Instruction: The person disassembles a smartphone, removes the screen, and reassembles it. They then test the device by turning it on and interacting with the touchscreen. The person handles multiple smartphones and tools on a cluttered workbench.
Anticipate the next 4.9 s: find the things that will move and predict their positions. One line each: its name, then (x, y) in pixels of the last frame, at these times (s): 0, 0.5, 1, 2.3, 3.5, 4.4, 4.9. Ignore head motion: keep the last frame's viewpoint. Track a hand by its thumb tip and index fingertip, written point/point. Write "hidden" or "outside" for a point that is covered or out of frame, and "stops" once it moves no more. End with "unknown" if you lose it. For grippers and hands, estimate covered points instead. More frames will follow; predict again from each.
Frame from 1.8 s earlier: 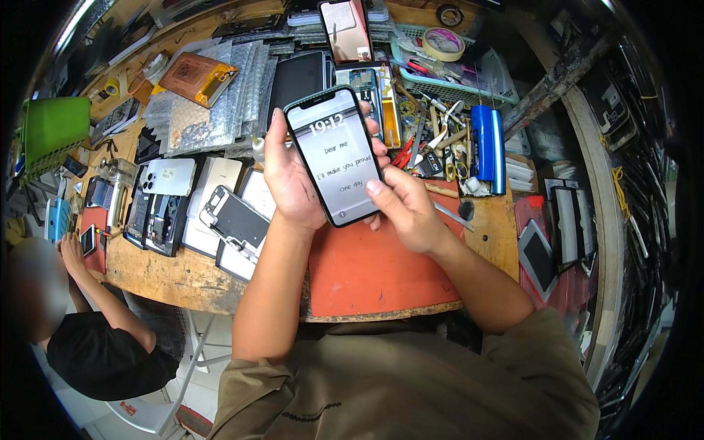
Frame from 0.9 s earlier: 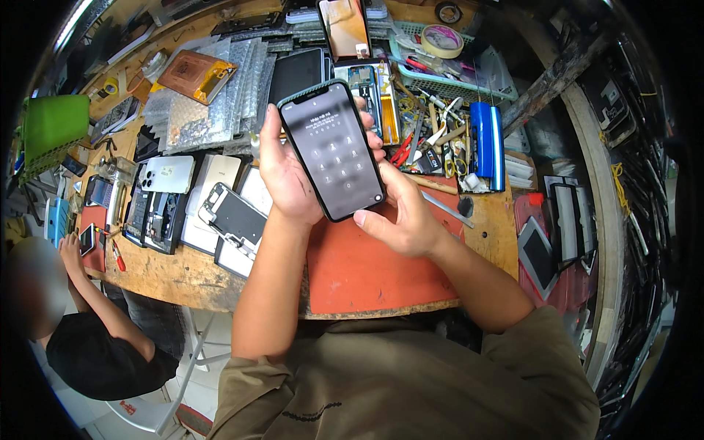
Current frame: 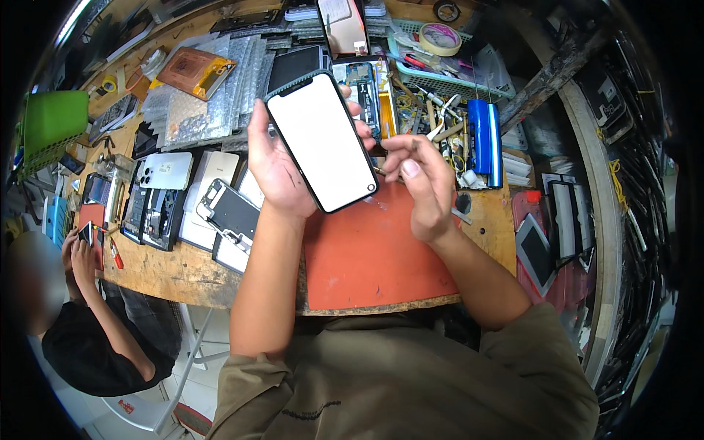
smartphone in teal case: (321, 142) (304, 133) (334, 145) (308, 136) (330, 144) (328, 145) (342, 142)
left hand: (249, 105)/(341, 86) (228, 111)/(311, 74) (261, 110)/(351, 92) (232, 116)/(312, 78) (260, 113)/(344, 90) (257, 122)/(328, 88) (274, 122)/(335, 92)
right hand: (394, 168)/(388, 142) (359, 231)/(339, 189) (364, 211)/(350, 162) (389, 178)/(383, 152) (363, 224)/(370, 206) (350, 212)/(366, 143) (356, 207)/(367, 136)

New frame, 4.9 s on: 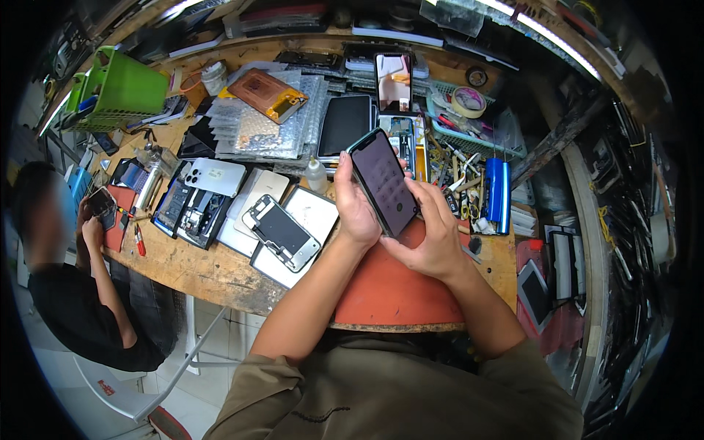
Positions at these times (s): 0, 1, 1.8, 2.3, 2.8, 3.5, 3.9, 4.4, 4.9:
smartphone in teal case: (383, 183) (408, 248) (402, 251) stops
bubble-wrapped screen with blue mark: hidden hidden (293, 115) (295, 103) (311, 100) (385, 93) (323, 185) (396, 201) (413, 191)
copper-backed screen in amber sleeve: (267, 95) (267, 95) (270, 71) (267, 76) (279, 78) (286, 82) stops
wrapped screen bundle with yellow band: hidden (236, 87) (236, 87) (236, 87) (236, 87) (236, 87) (236, 87) (236, 87) (284, 55)
left hand: (333, 155)/(384, 140) (266, 142)/(268, 113) (270, 95)/(266, 76) (278, 86)/(246, 77) (276, 95)/(266, 68) (256, 100)/(253, 94) (314, 220)/(313, 187) (280, 117)/(274, 121) (290, 72)/(269, 70)
right hand: (388, 238)/(408, 180) (414, 274)/(416, 238) (300, 94)/(307, 105) (301, 98)/(305, 104) (328, 96)/(343, 82) (404, 95)/(405, 85) (364, 198)/(362, 171) (420, 222)/(403, 212) (447, 205)/(425, 202)

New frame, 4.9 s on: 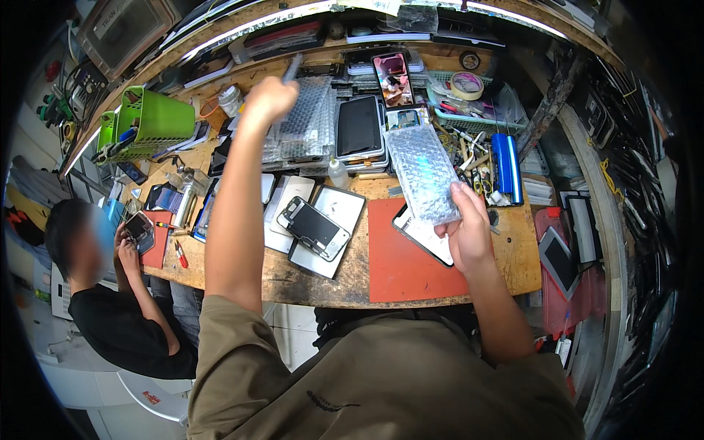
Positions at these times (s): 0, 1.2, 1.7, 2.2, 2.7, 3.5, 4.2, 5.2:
bubble-wrapped screen with blue mark: (424, 174) (306, 108) (375, 89) (420, 141) (319, 93) (399, 179) (475, 168) (465, 173)
wrapped screen bundle with yellow band: (290, 73) (264, 91) (256, 104) (259, 108) (265, 102) stops
left hand: (299, 86)/(280, 87) (269, 84)/(248, 87) (299, 93)/(291, 90) (266, 94)/(238, 99) (289, 169)/(268, 109) (367, 174)/(355, 148) (349, 265)/(352, 261) (362, 281)/(366, 282)
right hand: (455, 182)/(436, 182) (308, 102)/(336, 98) (387, 82)/(381, 83) (434, 133)/(423, 130) (330, 80)/(323, 84) (432, 211)/(427, 195) (487, 180)/(486, 177) (460, 118)/(461, 113)

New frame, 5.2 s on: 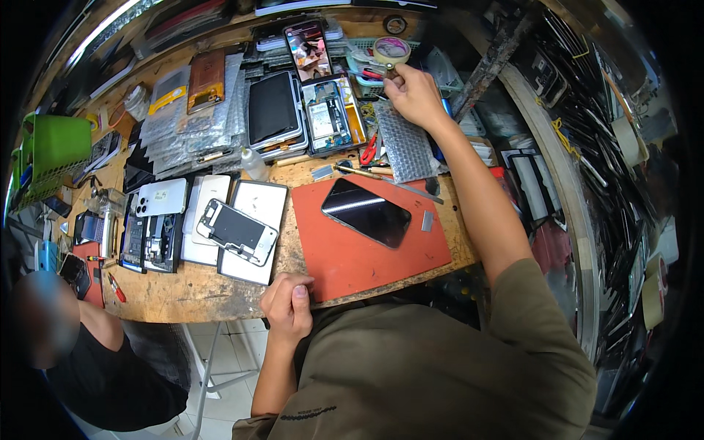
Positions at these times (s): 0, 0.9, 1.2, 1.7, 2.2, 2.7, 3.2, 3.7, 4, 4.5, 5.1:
smartphone in teal case: (366, 212) (370, 204) (404, 128) (397, 117) (393, 128) stops
left hand: (302, 282)/(307, 281) (308, 284)/(311, 283) (308, 283)/(311, 282) (314, 282)/(317, 282) (323, 280)/(322, 281) (345, 321)/(340, 320) (364, 311)/(366, 304) (383, 292)/(372, 300) (361, 305)/(347, 296) (355, 327)/(347, 312) (358, 325)/(353, 306)
right hand: (386, 85)/(388, 79) (377, 223)/(387, 188) (391, 141)/(419, 127) (389, 137)/(404, 104) (395, 151)/(402, 110) (375, 326)/(370, 321) (394, 299)/(387, 291) (395, 298)/(395, 286) (377, 302)/(372, 289) (373, 329)/(376, 315) (374, 321)/(377, 303)

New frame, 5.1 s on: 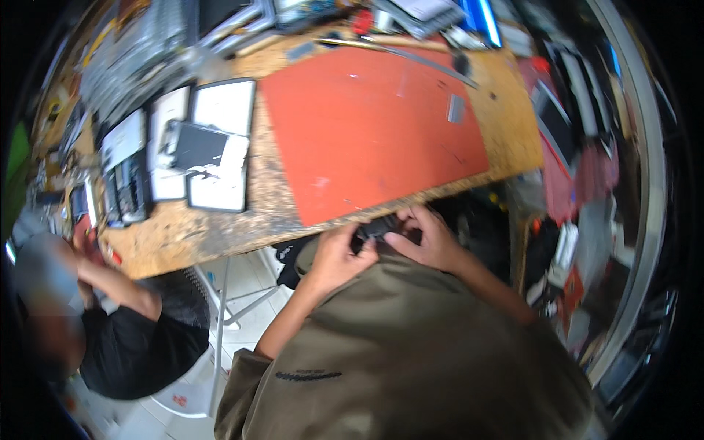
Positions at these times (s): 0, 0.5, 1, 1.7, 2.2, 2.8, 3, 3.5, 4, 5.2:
left hand: (370, 243)/(364, 219) (387, 221)/(376, 197) (388, 226)/(381, 206) (381, 218)/(378, 197) (380, 220)/(373, 203) (373, 219)/(364, 201) (372, 220)/(363, 204) (365, 219)/(360, 210) (367, 225)/(358, 215) (384, 219)/(377, 204)
right hand: (389, 239)/(393, 215) (399, 214)/(405, 211) (397, 211)/(393, 203) (397, 213)/(392, 199) (391, 219)/(385, 201) (383, 220)/(376, 205) (379, 221)/(373, 207) (375, 220)/(371, 205) (370, 223)/(361, 212) (385, 210)/(372, 203)

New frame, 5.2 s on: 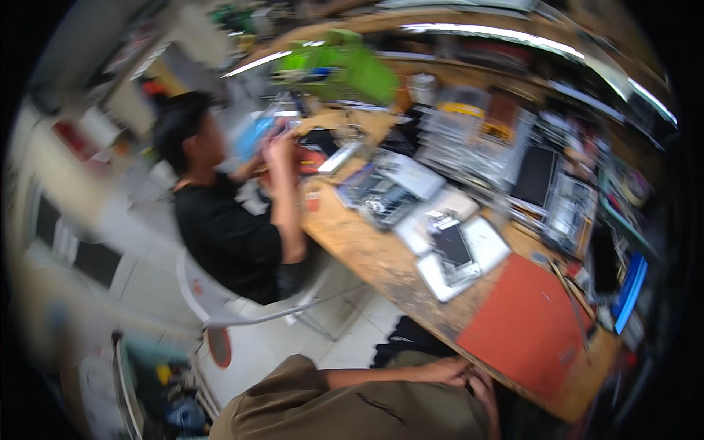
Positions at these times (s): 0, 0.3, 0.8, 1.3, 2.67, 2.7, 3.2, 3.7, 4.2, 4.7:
left hand: (463, 380)/(469, 369) (456, 383)/(466, 370) (462, 370)/(466, 360) (471, 371)/(476, 357) (465, 377)/(470, 368) (464, 376)/(469, 367) (446, 353)/(448, 352) (442, 376)/(444, 371) (446, 360)/(453, 349) (426, 340)/(431, 331)
right hand: (468, 377)/(465, 366) (460, 381)/(455, 377) (470, 370)/(468, 363) (472, 377)/(473, 368) (481, 380)/(485, 368) (479, 381)/(483, 371) (455, 380)/(452, 382) (469, 377)/(465, 375) (470, 370)/(468, 370) (484, 374)/(491, 367)

